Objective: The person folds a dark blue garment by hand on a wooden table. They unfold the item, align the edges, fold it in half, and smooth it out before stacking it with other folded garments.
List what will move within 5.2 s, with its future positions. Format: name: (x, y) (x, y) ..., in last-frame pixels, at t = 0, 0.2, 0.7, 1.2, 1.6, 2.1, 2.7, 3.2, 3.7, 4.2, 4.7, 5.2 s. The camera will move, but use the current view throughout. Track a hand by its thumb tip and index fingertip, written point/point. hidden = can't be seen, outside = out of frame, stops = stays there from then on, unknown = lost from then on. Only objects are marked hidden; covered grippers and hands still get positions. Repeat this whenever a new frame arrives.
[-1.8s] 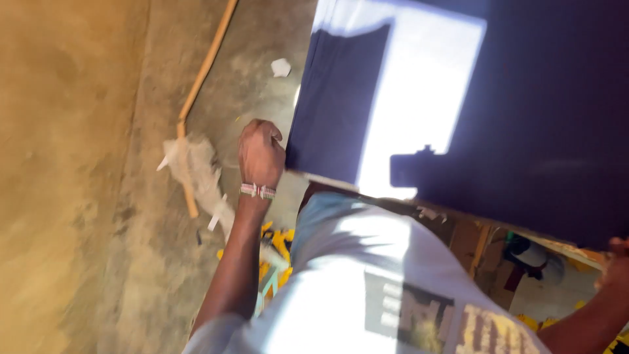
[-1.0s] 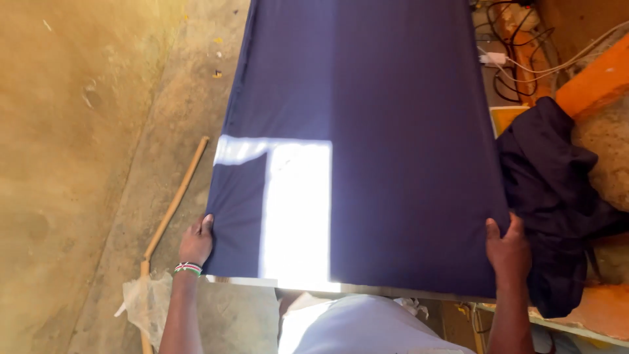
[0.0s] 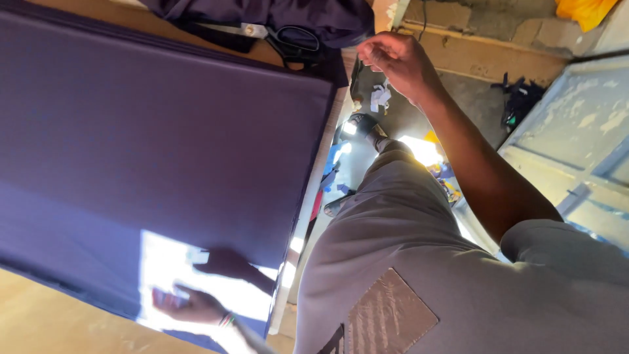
dark blue fabric sheet: (138, 167) (138, 167) (127, 114) (131, 107) (117, 105) (130, 85) (127, 80) (119, 83) (118, 82) (112, 87) stops
left hand: (183, 279)/(173, 277) (259, 152)/(240, 143) (334, 85)/(328, 67) (325, 76)/(323, 76) (323, 76)/(321, 77) (321, 51)/(317, 59) (311, 65)/(311, 76) (303, 64)/(307, 73) (304, 68)/(307, 75) (305, 71)/(308, 75) (311, 76)/(310, 77) (315, 85)/(315, 81)
right hand: (365, 50)/(359, 51) (371, 54)/(363, 54) (427, 55)/(418, 53) (427, 57)/(421, 56) (336, 81)/(334, 65) (326, 93)/(324, 79) (338, 84)/(329, 64) (324, 70)/(324, 63) (317, 81)/(319, 76) (312, 89)/(313, 86) stops

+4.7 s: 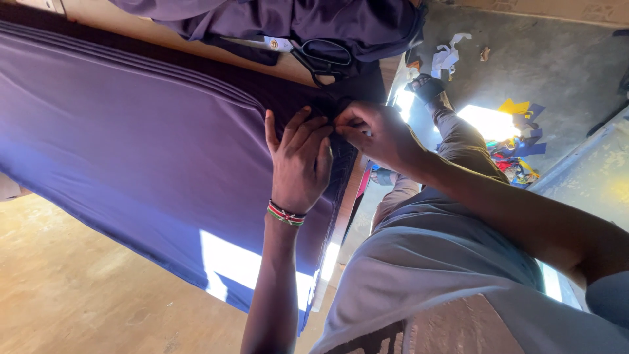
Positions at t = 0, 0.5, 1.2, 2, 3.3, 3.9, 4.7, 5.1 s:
dark blue fabric sheet: (152, 152) (147, 158) (103, 210) (71, 289) (141, 352) outside outside outside
left hand: (330, 138)/(332, 132) (335, 147)/(336, 138) (401, 117)/(392, 98) (306, 139)/(289, 131) (279, 316)/(287, 306) (274, 333)/(270, 310) (278, 329)/(271, 307) (288, 317)/(278, 294)
right hand: (337, 129)/(337, 122) (340, 129)/(340, 121) (363, 109)/(359, 101) (339, 105)/(337, 109) (318, 108)/(314, 96) (252, 277)/(241, 268) (278, 335)/(276, 324) (270, 349)/(269, 337)

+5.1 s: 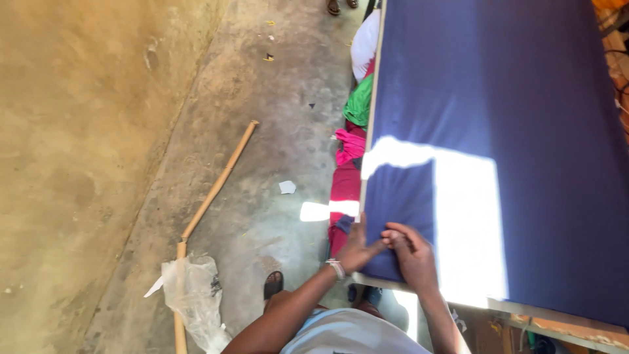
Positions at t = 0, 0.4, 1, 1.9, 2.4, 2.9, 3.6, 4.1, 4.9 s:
dark blue fabric sheet: (496, 128) (454, 113) (456, 141) stops
dark blue fabric sheet: hidden hidden hidden (253, 48) (281, 104) (282, 97) (266, 105) (267, 107) (290, 103)
left hand: (386, 240)/(364, 212) (382, 243)/(364, 210) (344, 227)/(347, 217) (300, 109)/(295, 106) (250, 210)/(249, 206) (241, 169)/(245, 189) (191, 170)/(188, 181) (271, 212)/(273, 206) (268, 215)/(267, 212)
right hand: (395, 232)/(389, 224) (332, 239)/(334, 229) (320, 238)/(319, 229) (286, 67)/(270, 68) (287, 202)/(290, 200) (316, 225)/(324, 220) (308, 267)/(309, 259) (269, 248)/(277, 251) (293, 229)/(299, 232)

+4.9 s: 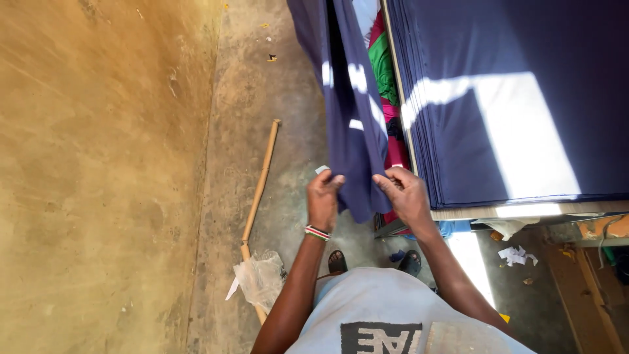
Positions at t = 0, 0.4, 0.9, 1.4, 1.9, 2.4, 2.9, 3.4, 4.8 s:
dark blue fabric sheet: (342, 69) (337, 65) (338, 62) (340, 63) (346, 61) (349, 68) (336, 102) (349, 109) (217, 27)
left hand: (342, 179)/(340, 177) (285, 168)/(286, 168) (285, 167)/(285, 173) (273, 172)/(275, 175) (353, 171)/(356, 173) stops
right hand: (375, 178)/(380, 180) (408, 163)/(410, 168) (406, 156)/(408, 164) (431, 168)/(432, 173) (361, 177)/(359, 172) (363, 183)/(362, 179) (361, 178)/(360, 175) (360, 184)/(361, 182) (348, 159)/(328, 177)

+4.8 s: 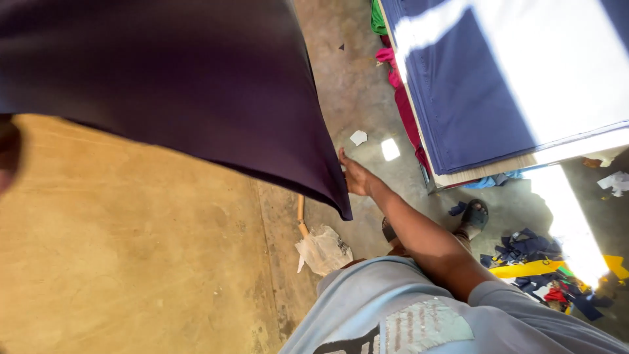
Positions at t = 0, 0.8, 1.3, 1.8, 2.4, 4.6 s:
dark blue fabric sheet: (167, 59) (138, 33) outside outside outside outside
right hand: (338, 140)/(332, 159) (378, 148)/(378, 146) (606, 54)/(601, 50) outside outside outside

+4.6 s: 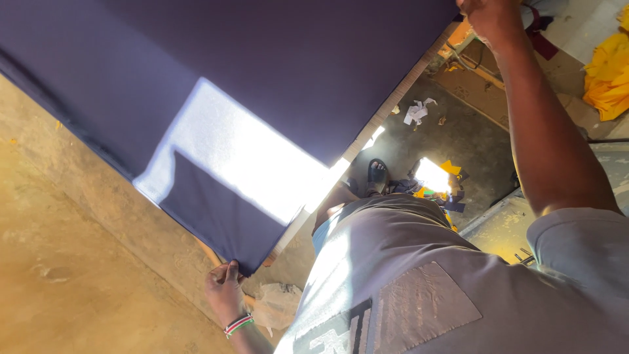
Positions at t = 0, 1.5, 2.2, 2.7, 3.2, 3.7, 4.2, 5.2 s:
dark blue fabric sheet: (211, 79) outside outside outside outside outside outside outside
left hand: (232, 263)/(231, 267) outside outside outside outside outside outside outside
right hand: (462, 0)/outside (476, 6)/outside outside (433, 17)/outside outside (418, 9)/outside outside outside

